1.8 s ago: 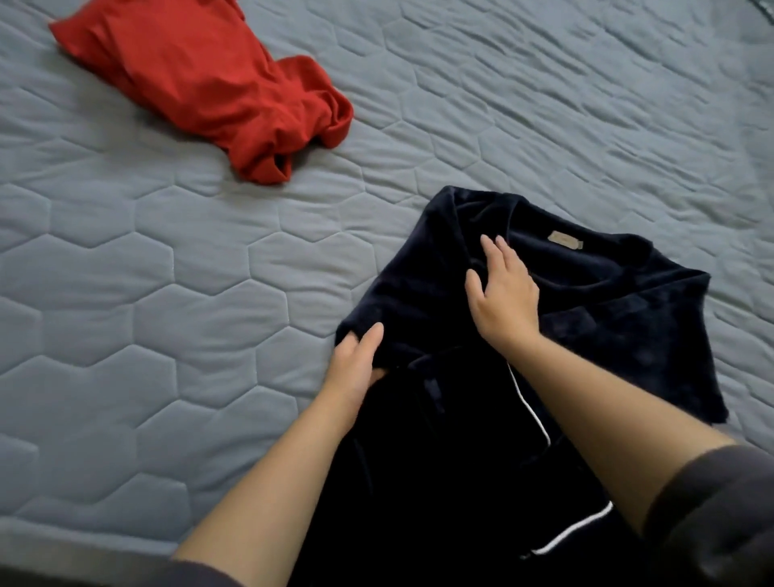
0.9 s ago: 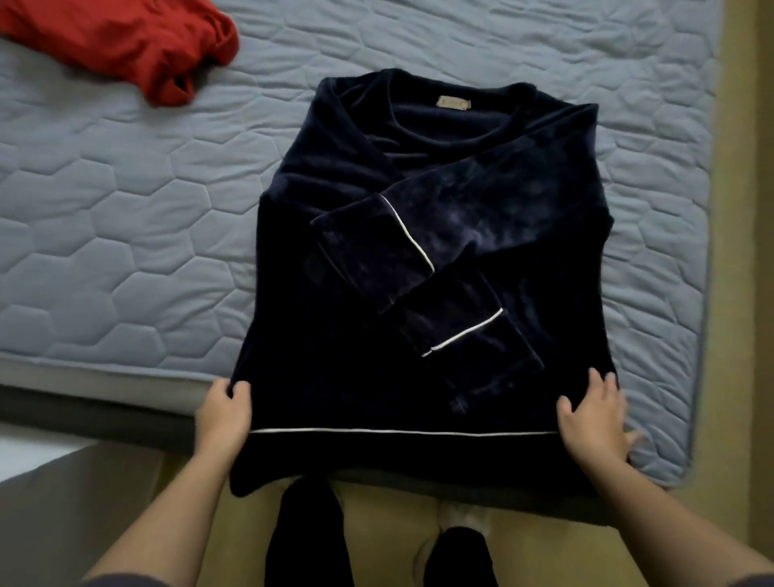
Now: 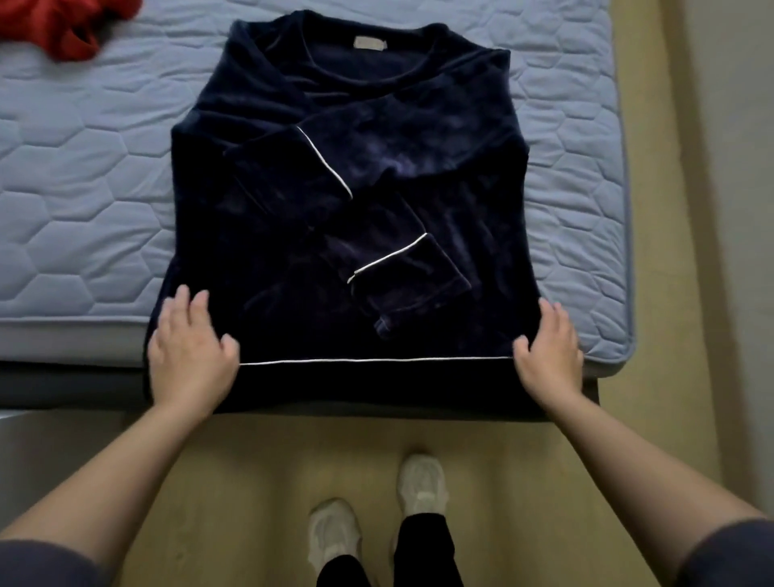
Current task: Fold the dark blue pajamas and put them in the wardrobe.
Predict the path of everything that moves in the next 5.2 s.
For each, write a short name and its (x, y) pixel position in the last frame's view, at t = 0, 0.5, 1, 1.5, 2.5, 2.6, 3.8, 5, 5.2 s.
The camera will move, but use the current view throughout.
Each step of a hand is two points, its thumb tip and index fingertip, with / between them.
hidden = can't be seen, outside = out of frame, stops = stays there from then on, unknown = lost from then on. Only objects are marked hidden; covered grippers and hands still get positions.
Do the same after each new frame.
dark blue pajama top: (353, 218) (350, 227) (350, 227) (357, 232) (363, 143) (357, 104) (360, 280) (359, 249) (355, 242)
left hand: (223, 337)/(198, 295) (285, 288)/(261, 256) (220, 291)/(192, 263) (176, 395)/(174, 401) outside outside (108, 478)/(92, 507) (278, 194)/(234, 195) (278, 201)/(282, 190)
right hand: (524, 335)/(544, 300) (479, 286)/(511, 257) (487, 294)/(503, 262) (515, 377)/(527, 369) (685, 141)/(673, 146) (666, 60)/(659, 59) (604, 465)/(603, 470) (410, 243)/(428, 231) (414, 198)/(429, 213)

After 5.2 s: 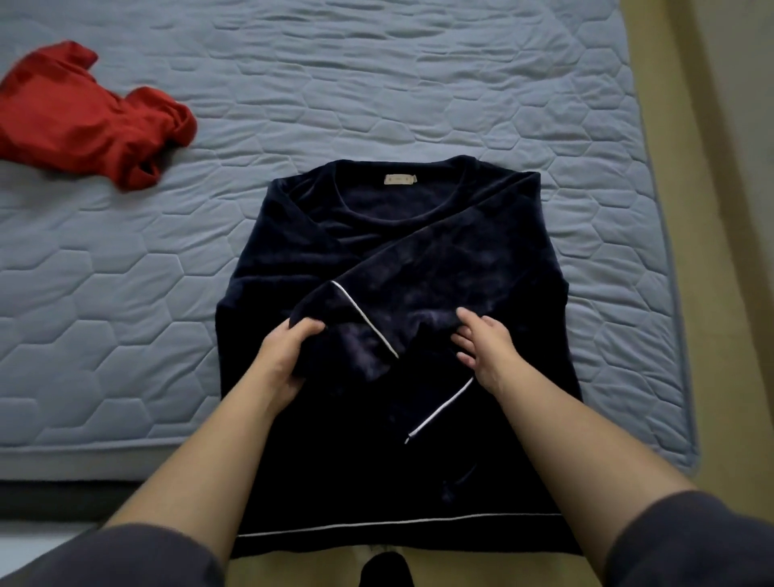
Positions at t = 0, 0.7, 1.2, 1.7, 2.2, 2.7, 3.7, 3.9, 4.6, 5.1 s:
dark blue pajama top: (397, 353) (394, 350) (458, 326) (479, 316) (411, 339) (411, 339) (402, 394) (407, 402) (393, 258) (395, 289)
left hand: (325, 330)/(328, 320) (368, 316)/(356, 301) (500, 187)/(489, 194) (507, 194)/(502, 196) (460, 251)/(445, 216) (316, 283)/(285, 256) outside (129, 581)/(157, 564) (265, 293)/(228, 297) (255, 343)/(230, 340)
right hand: (454, 312)/(467, 317) (522, 289)/(565, 294) (525, 315)/(521, 259) (568, 303)/(557, 276) (502, 278)/(503, 239) (450, 292)/(449, 257) (618, 562)/(617, 561) (672, 529)/(663, 521) (533, 305)/(558, 302) (554, 352)/(566, 346)

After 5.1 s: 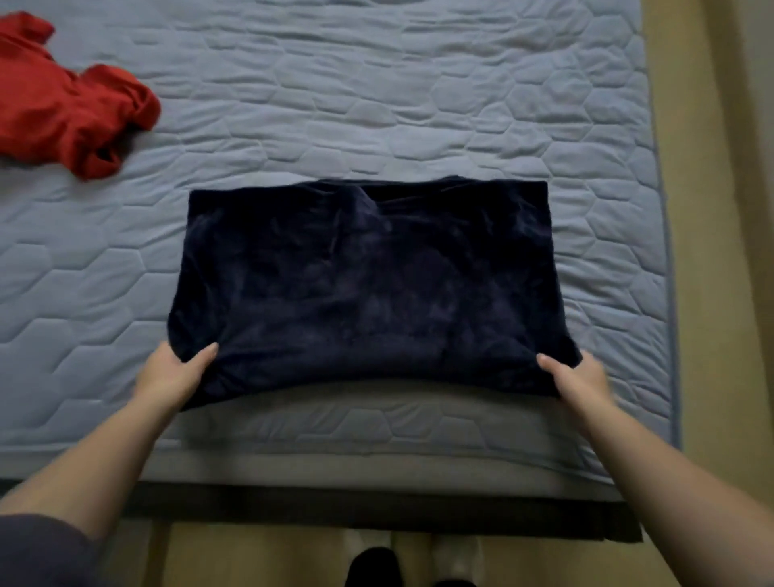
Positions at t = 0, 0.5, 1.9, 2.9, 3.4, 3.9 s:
dark blue pajama top: (373, 284) (370, 354) (370, 354) (355, 354) (340, 157) (396, 334)
left hand: (216, 345)/(192, 340) (355, 358)/(345, 311) (336, 365)/(336, 328) (368, 410)/(368, 407) (94, 10)/(194, 58) (326, 375)/(323, 411)
right hand: (535, 357)/(550, 350) (420, 374)/(422, 325) (387, 348)/(386, 310) (372, 293)/(371, 280) outside (483, 373)/(488, 356)

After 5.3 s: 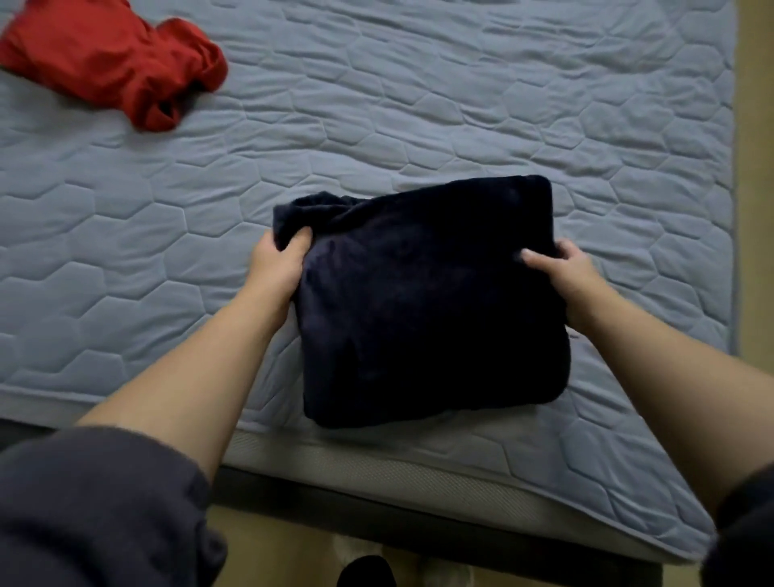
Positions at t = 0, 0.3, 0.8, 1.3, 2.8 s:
dark blue pajama top: (429, 300) (427, 316) (426, 301) (405, 303) (421, 331)
left hand: (306, 226)/(308, 224) (300, 266)/(299, 215) (312, 203)/(314, 191) (348, 361)/(332, 335) (378, 348)/(353, 306)
right hand: (517, 254)/(522, 244) (463, 265)/(474, 207) (362, 299)/(369, 258) (319, 236)/(333, 192) (431, 322)/(426, 281)

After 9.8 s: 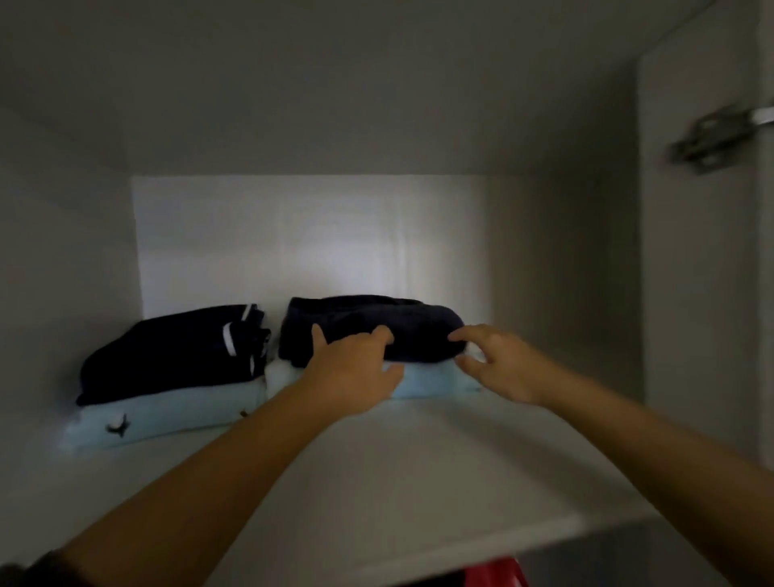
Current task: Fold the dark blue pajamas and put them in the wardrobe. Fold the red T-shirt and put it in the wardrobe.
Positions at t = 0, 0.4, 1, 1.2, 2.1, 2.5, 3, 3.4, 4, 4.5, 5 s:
left hand: (399, 357)/(390, 335) outside unknown
right hand: (455, 356)/(447, 332) outside unknown

